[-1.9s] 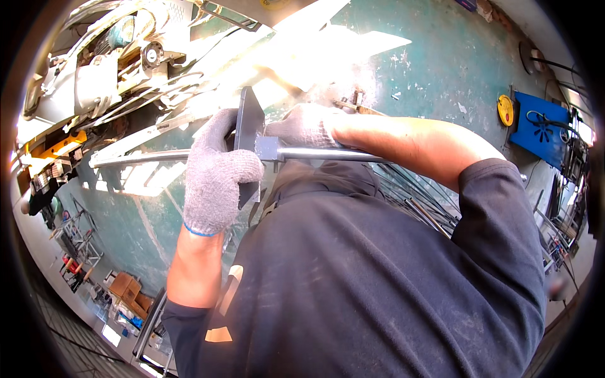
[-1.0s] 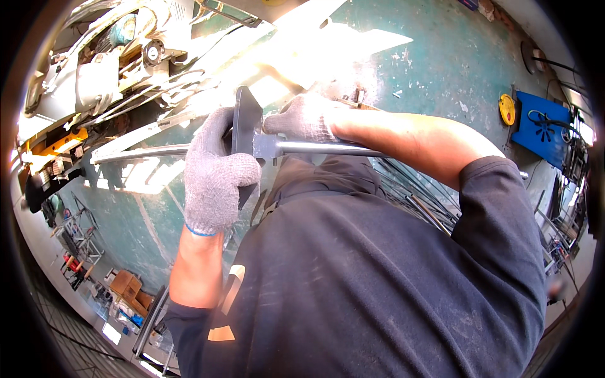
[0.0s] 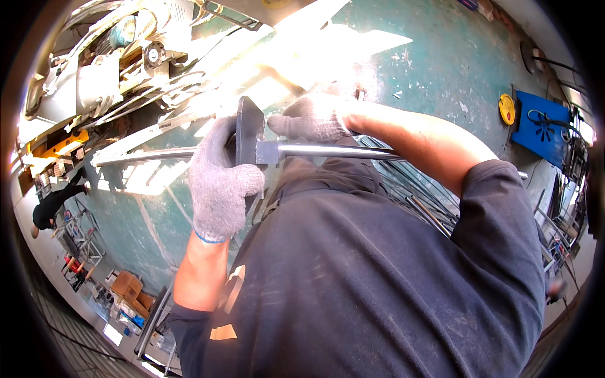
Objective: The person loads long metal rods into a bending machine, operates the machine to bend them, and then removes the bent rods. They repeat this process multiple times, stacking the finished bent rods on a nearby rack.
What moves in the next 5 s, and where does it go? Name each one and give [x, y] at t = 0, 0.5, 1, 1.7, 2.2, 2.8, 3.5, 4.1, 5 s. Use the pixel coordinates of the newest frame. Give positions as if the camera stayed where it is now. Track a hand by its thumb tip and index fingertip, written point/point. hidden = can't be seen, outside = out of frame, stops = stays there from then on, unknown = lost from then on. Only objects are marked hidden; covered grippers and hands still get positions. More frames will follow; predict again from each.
small L-shaped hex key: hidden hidden hidden hidden [286, 122] [282, 138] [283, 144] [289, 136] [320, 86]
left hand: [256, 172]/[250, 121] [255, 171]/[250, 122] [256, 171]/[249, 120] [263, 166]/[252, 128] [252, 183]/[254, 133] [253, 186]/[254, 130] [255, 185]/[255, 130] [256, 178]/[254, 126] [197, 173]/[199, 146]
right hand: [273, 123]/[291, 130] [272, 125]/[295, 135] [275, 127]/[298, 134] [288, 135]/[291, 133] [294, 110]/[293, 113] [287, 131]/[283, 136] [292, 137]/[283, 137] [300, 134]/[307, 142] [336, 100]/[336, 108]

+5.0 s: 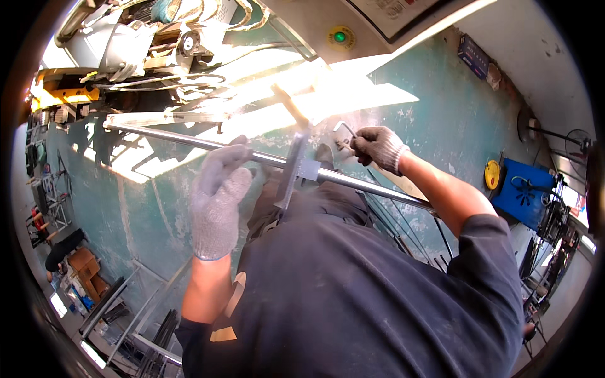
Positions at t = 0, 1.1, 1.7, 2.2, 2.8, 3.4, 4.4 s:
left hand: [241, 169]/[242, 147] [88, 183]/[90, 180] [95, 191]/[96, 188] [69, 188]/[70, 186] [71, 214]/[72, 214] [64, 223]/[65, 223] [53, 225]/[53, 224]

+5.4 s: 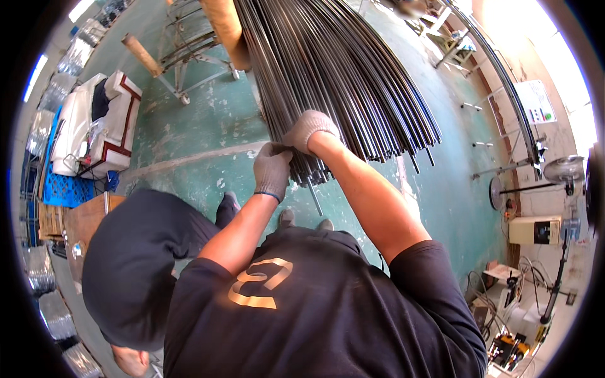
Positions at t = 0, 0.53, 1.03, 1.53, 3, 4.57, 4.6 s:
bunch of long dark metal rods: hidden hidden [268, 95] [279, 55] [420, 297] [482, 354] [485, 354]
left hand: [288, 152]/[288, 149] [276, 163]/[277, 160] [287, 158]/[291, 154] [319, 150]/[321, 149] [397, 202]/[401, 208] [505, 338]/[503, 338] [506, 338]/[505, 338]
right hand: [287, 139]/[305, 134] [300, 131]/[313, 128] [283, 130]/[288, 136] [307, 116]/[318, 132] [438, 360]/[440, 360] [470, 365]/[470, 364] [471, 365]/[471, 365]

